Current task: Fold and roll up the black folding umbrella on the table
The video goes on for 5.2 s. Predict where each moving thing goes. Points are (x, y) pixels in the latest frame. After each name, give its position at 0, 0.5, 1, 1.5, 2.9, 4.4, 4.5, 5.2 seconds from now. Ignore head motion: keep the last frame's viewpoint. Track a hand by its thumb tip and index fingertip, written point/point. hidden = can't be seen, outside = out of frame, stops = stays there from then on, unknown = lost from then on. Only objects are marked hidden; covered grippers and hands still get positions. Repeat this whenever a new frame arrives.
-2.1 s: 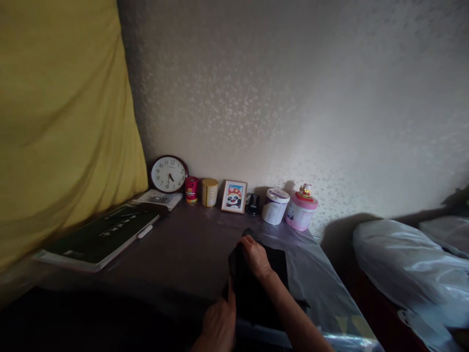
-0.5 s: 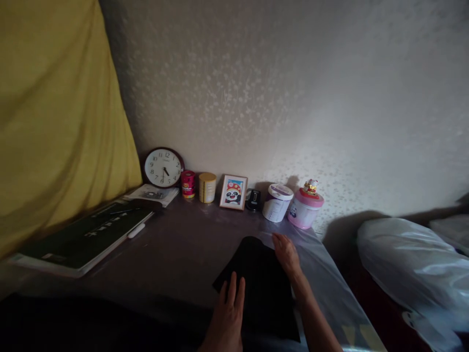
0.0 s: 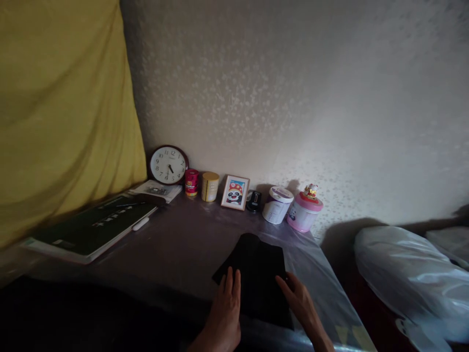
black folding umbrella: (256, 280) (251, 277) (246, 279) (248, 280) (253, 278) (246, 278) stops
left hand: (228, 321)/(238, 273) (228, 323)/(236, 276) (229, 309)/(231, 275) (231, 307)/(240, 272) (229, 309)/(234, 272) (231, 306)/(230, 281) (227, 287)/(228, 284) (236, 302)/(239, 270)

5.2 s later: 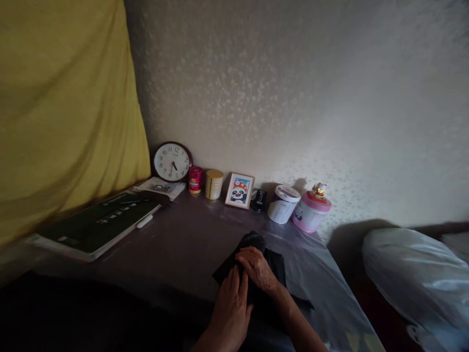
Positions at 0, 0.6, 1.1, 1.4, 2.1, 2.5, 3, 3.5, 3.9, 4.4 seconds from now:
left hand: (243, 305)/(245, 272) (244, 305)/(245, 273) (246, 306)/(242, 273) (232, 317)/(240, 272) (234, 318)/(236, 273) (229, 315)/(236, 274) (231, 304)/(230, 282) (231, 298)/(244, 271) (226, 301)/(244, 269) (224, 318)/(242, 272)
right hand: (241, 259)/(234, 259) (258, 237)/(251, 235) (271, 239)/(267, 237) (288, 264)/(284, 266) (281, 253)/(278, 261) (256, 236)/(254, 241) (243, 240)/(240, 237) (238, 256)/(230, 255) (249, 239)/(243, 236) (247, 248)/(240, 244)

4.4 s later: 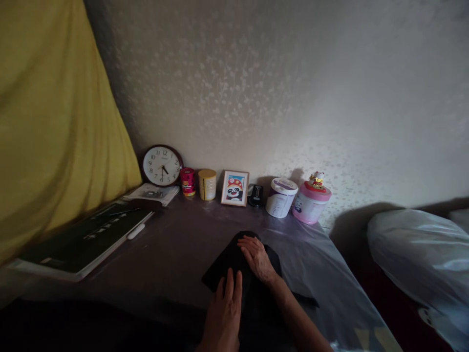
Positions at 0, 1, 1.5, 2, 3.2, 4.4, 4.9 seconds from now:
black folding umbrella: (251, 280) (253, 266) (255, 283) (263, 277) (257, 284) (256, 284) (259, 280)
left hand: (223, 327)/(240, 275) (224, 311)/(230, 254) (221, 308)/(227, 251) (232, 319)/(236, 267) (235, 322)/(241, 270) (234, 320)/(247, 279) (230, 320)/(247, 277)
right hand: (243, 248)/(236, 245) (289, 252)/(283, 248) unknown

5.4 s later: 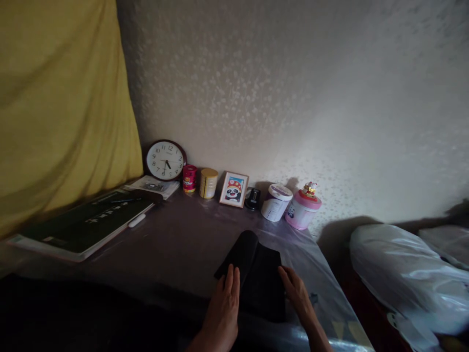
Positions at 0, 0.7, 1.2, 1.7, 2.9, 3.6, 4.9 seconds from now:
black folding umbrella: (255, 277) (254, 276) (250, 274) (247, 276) (248, 275) (252, 276) (244, 278)
left hand: (225, 310)/(242, 270) (221, 315)/(236, 270) (225, 316)/(238, 272) (228, 301)/(231, 275) (240, 297)/(239, 268) (225, 309)/(238, 269) (226, 293)/(229, 275)
right hand: (281, 268)/(278, 268) (273, 267)/(273, 270) (252, 239)/(250, 244) (238, 241)/(237, 240) (247, 234)/(241, 235) (272, 270)/(272, 272) (234, 246)/(230, 251)

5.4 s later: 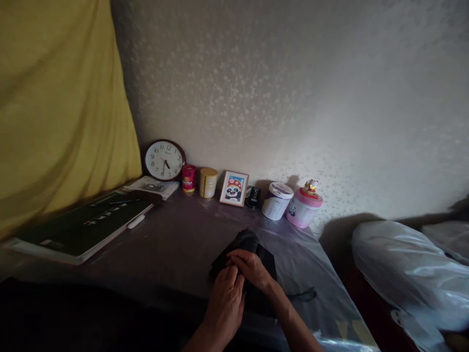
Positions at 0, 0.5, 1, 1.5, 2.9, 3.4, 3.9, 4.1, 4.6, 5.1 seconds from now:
black folding umbrella: (248, 280) (250, 277) (252, 272) (252, 273) (246, 272) (243, 274) (245, 277) (244, 277) (244, 271) (241, 272)
left hand: (239, 291)/(246, 277) (236, 294)/(243, 276) (236, 294)/(243, 265) (237, 297)/(242, 265) (225, 309)/(236, 269) (227, 301)/(227, 271) (234, 285)/(239, 275) (229, 286)/(239, 267) (227, 295)/(235, 261) (219, 309)/(233, 260)
right hand: (233, 255)/(226, 257) (241, 243)/(233, 244) (253, 232)/(247, 233) (271, 245)/(268, 242) (242, 244)/(243, 240) (234, 243)/(232, 251) (229, 251)/(224, 257) (231, 254)/(225, 255) (238, 234)/(231, 239) (243, 246)/(238, 240)

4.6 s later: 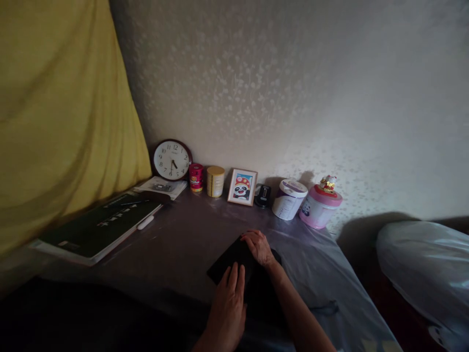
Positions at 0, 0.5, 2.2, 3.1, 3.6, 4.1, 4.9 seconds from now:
black folding umbrella: (254, 278) (251, 278) (267, 279) (265, 285) (259, 284) (258, 284) (260, 280)
left hand: (236, 303)/(243, 267) (227, 317)/(241, 266) (235, 314)/(244, 266) (234, 320)/(242, 270) (230, 319)/(240, 275) (239, 306)/(250, 276) (242, 300)/(242, 272)
right hand: (246, 237)/(239, 242) (252, 251)/(246, 244) (286, 282)/(280, 276) (268, 251)/(266, 256) (245, 246)/(245, 243) (242, 256)/(236, 254) (256, 234)/(249, 236)

